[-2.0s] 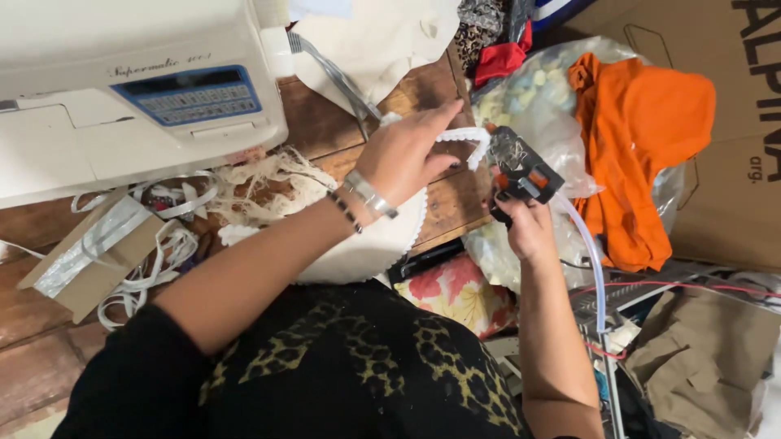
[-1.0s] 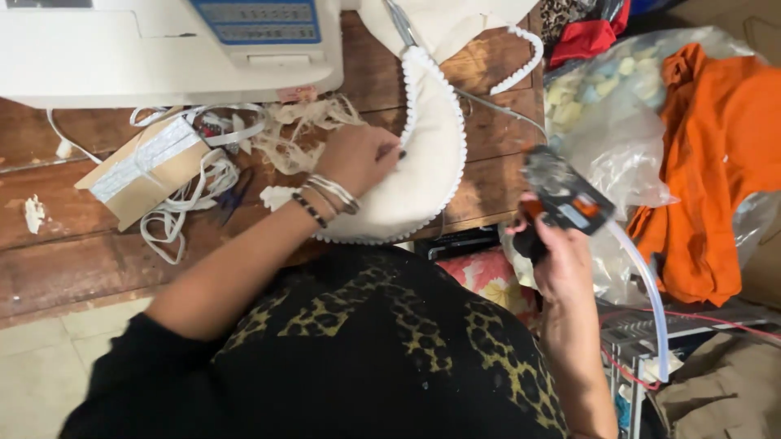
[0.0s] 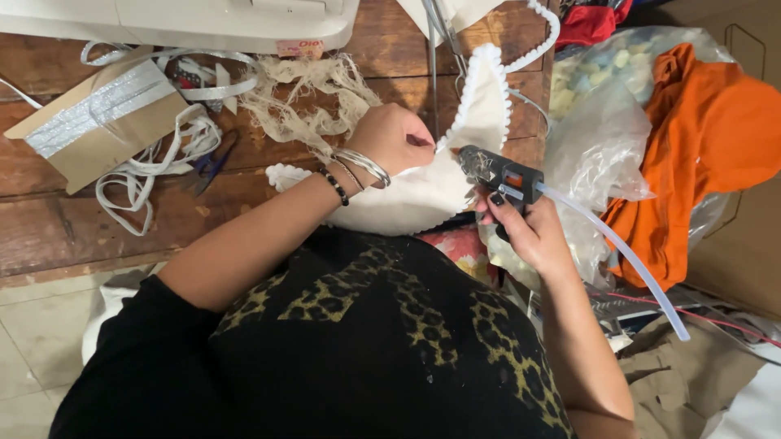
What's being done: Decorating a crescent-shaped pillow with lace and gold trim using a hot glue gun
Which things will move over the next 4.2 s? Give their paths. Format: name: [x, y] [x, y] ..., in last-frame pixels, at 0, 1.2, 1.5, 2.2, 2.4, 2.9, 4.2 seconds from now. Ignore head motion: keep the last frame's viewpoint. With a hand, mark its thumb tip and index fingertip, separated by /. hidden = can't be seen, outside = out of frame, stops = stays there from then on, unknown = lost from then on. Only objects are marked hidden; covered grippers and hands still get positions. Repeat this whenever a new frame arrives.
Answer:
black hot glue gun: [500, 176] [502, 169] [504, 168] [522, 167] [521, 166] [535, 164] [547, 152]
cream crescent-shaped pillow: [433, 189] [435, 196] [437, 196] [451, 193] [451, 192] [452, 193] [458, 195]
left hand: [442, 153]/[435, 148] [437, 151]/[445, 161] [440, 157]/[437, 161] [434, 202]/[431, 175] [433, 201]/[428, 178] [432, 200]/[426, 179] [430, 207]/[466, 164]
right hand: [486, 196]/[476, 205] [506, 197]/[536, 208] [509, 194]/[539, 202] [520, 189]/[532, 219] [520, 193]/[529, 211] [531, 189]/[538, 214] [513, 151]/[521, 147]

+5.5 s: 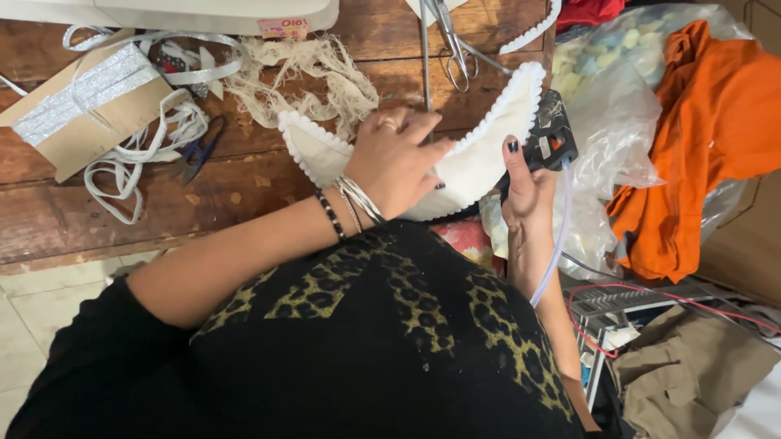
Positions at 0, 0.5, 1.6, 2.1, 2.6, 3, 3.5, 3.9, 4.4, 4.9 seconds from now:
black hot glue gun: [552, 134] [552, 133] [549, 131] [552, 130] [566, 123] [566, 126] [542, 146] [544, 122] [541, 132] [559, 144]
cream crescent-shaped pillow: [461, 177] [443, 177] [441, 183] [438, 178] [433, 179] [432, 177] [425, 179] [427, 173] [441, 159] [490, 98]
left hand: [437, 176]/[450, 144] [439, 150]/[449, 145] [452, 152]/[451, 145] [428, 149]/[430, 141] [346, 120]/[315, 138] [320, 131]/[313, 138] [303, 130]/[315, 121] [333, 166]/[342, 151] [408, 182]/[399, 143] [471, 185]/[470, 96]
right hand: [515, 126]/[517, 124] [514, 133]/[520, 126] [509, 132]/[516, 118] [511, 129]/[522, 118] [522, 132]/[543, 100] [526, 133]/[539, 116] [510, 146]/[518, 132] [509, 122]/[511, 118] [500, 139]/[508, 120] [526, 138]/[523, 135]

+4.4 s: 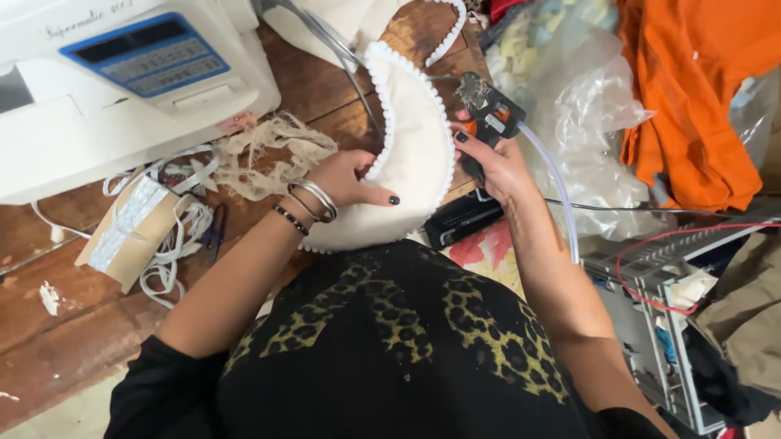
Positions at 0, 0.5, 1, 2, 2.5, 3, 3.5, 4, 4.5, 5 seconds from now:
black hot glue gun: [488, 112] [510, 115] [557, 91] [527, 117] [531, 118] [564, 108] [598, 159] [552, 159] [561, 156] [567, 152]
cream crescent-shaped pillow: [412, 171] [403, 105] [412, 91] [368, 52] [351, 55] [353, 113] [370, 118] [364, 134] [360, 130] [359, 124]
left hand: [391, 200]/[378, 171] [414, 182]/[392, 110] [440, 172]/[433, 103] [399, 108]/[375, 52] [378, 99]/[360, 66] [396, 165]/[394, 121] [398, 171]/[402, 125] [385, 184]/[403, 149] [382, 183]/[404, 153] [385, 184]/[396, 144]
right hand: [452, 133]/[457, 114] [475, 123]/[479, 121] [495, 121]/[516, 100] [470, 150]/[490, 124] [474, 150]/[495, 127] [507, 144]/[519, 129] [525, 171]/[533, 151] [495, 185]/[522, 159] [495, 181]/[522, 160] [508, 167]/[518, 163]

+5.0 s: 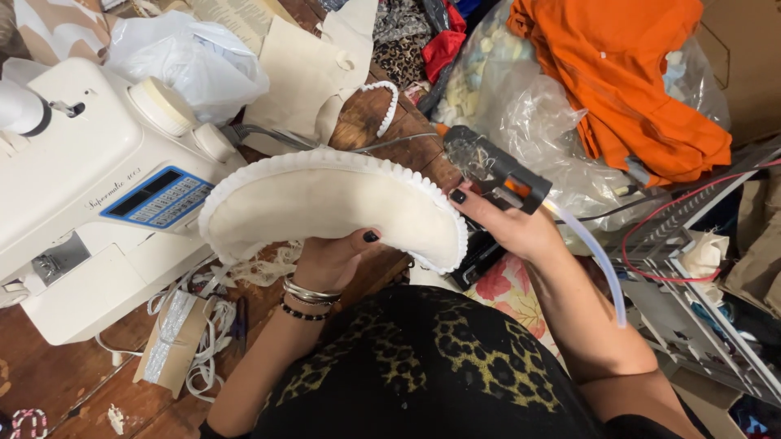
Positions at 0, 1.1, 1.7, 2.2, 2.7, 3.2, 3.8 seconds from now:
black hot glue gun: [494, 169] [466, 186] [477, 175] hidden hidden hidden [420, 175]
cream crescent-shaped pillow: [332, 199] [292, 175] [327, 252] [385, 185] [363, 177] [373, 132] [303, 190]
left hand: [367, 240]/[368, 205] [333, 200]/[324, 188] [359, 215]/[352, 172] [383, 183]/[377, 190] [348, 163]/[347, 170] [354, 204]/[334, 159] [176, 253]/[183, 228]
right hand: [447, 196]/[455, 190] [419, 219]/[427, 202] [446, 191]/[450, 184] [399, 145]/[401, 118] [442, 177]/[430, 139] [411, 192]/[418, 136] [344, 232]/[341, 198]

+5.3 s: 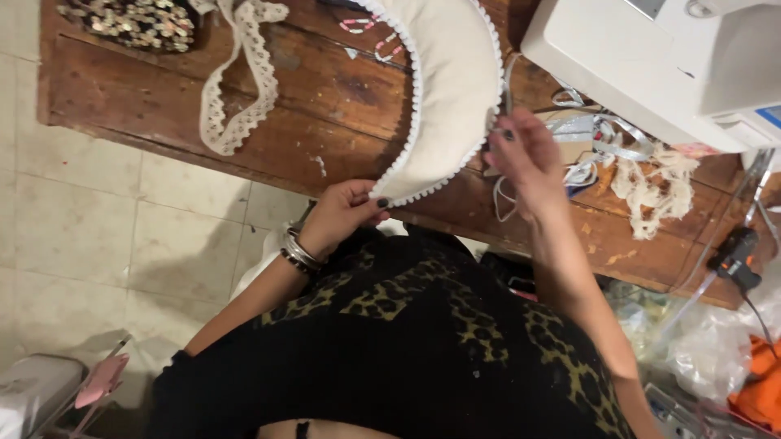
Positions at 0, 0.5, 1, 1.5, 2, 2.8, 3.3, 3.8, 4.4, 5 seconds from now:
cream crescent-shaped pillow: [454, 79] [455, 97] stops
cardboard card of silver ribbon: [571, 140] [571, 140] [571, 140] [571, 140] [520, 147] [616, 201] [629, 233] [534, 190] [550, 189] [550, 189]
frayed beige lace scrap: [653, 189] [653, 189] [653, 189] [678, 169] [656, 185] stops
left hand: [386, 203]/[388, 187] [358, 194]/[357, 173] [441, 211]/[443, 193] [511, 241]/[509, 221] [459, 235]/[465, 212] [415, 223]/[421, 201] [458, 226]/[464, 205] [496, 235]/[500, 216] [549, 225]/[548, 210] [622, 250]/[624, 224]
right hand: [508, 131]/[518, 115] [605, 227]/[608, 225] [658, 254]/[660, 245] [637, 184]/[637, 176] [527, 178]/[532, 115] [627, 231]/[638, 176] [629, 261]/[648, 209] [532, 225]/[558, 177] [694, 210]/[721, 184] outside

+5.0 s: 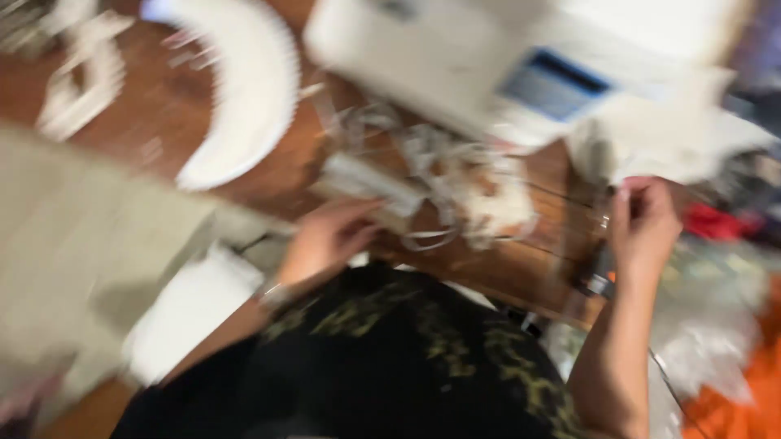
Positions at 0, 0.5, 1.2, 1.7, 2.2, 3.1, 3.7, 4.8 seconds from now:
short white pom-pom trim strip: [637, 168] [285, 222] [187, 208] [195, 200] [197, 201] [209, 208] [206, 201] [155, 217]
left hand: [378, 230]/[381, 205] [265, 241]/[273, 225] [178, 210]/[190, 196] [178, 193]/[192, 186] [187, 190]/[200, 178] [193, 180]/[201, 173] [217, 183]/[223, 178] [159, 214]/[177, 211]
right hand: [613, 195]/[616, 192] [296, 223]/[286, 211] [205, 209]/[218, 205] [209, 215]/[224, 210] [199, 212]/[214, 203] [243, 246]/[244, 237] [242, 240]/[244, 230] [168, 222]/[161, 204]

